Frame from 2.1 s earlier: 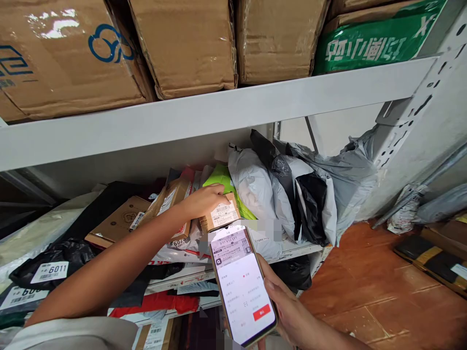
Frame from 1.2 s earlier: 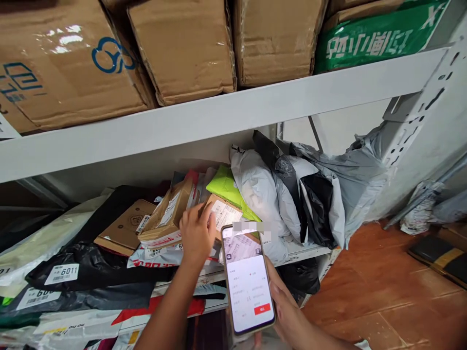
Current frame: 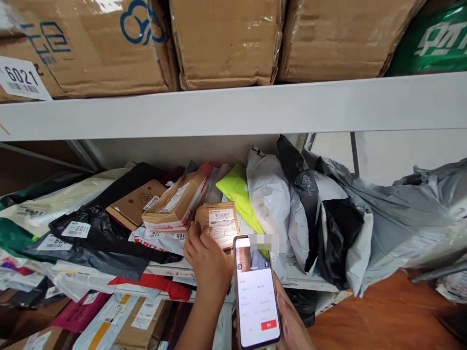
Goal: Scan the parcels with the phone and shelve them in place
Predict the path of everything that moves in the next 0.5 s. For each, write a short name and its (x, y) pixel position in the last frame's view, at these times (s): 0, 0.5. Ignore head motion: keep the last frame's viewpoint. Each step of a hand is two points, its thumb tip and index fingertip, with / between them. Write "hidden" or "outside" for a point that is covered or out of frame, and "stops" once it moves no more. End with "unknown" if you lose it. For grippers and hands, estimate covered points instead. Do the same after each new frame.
smartphone: (256, 291) (269, 276)
left hand: (227, 232)/(212, 226) (234, 230)/(211, 216)
right hand: (276, 287)/(261, 267) (288, 276)/(268, 255)

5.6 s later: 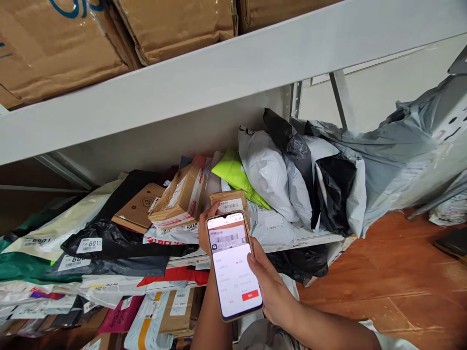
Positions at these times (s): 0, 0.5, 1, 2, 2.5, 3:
smartphone: (234, 265) (236, 272) (240, 296) (298, 263) outside hidden
small taped brown box with white label: hidden hidden (231, 215) hidden hidden outside
right hand: (246, 252)/(236, 238) (248, 256)/(238, 240) (255, 278)/(239, 259) (325, 266)/(298, 252) outside unknown

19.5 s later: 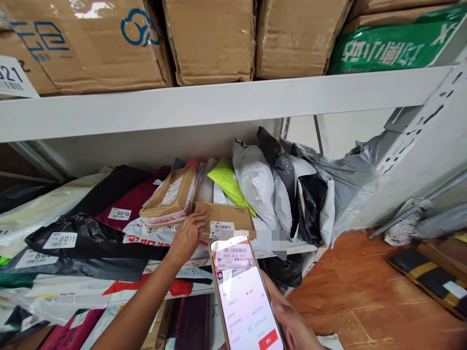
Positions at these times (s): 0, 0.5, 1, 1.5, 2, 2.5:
smartphone: (246, 297) (247, 298) (263, 285) (259, 303) (255, 307) (253, 305)
right hand: (274, 300)/(243, 264) (273, 299)/(243, 264) (266, 330)/(264, 253) (278, 345)/(250, 266) (282, 327)/(247, 270) (280, 328)/(243, 268)

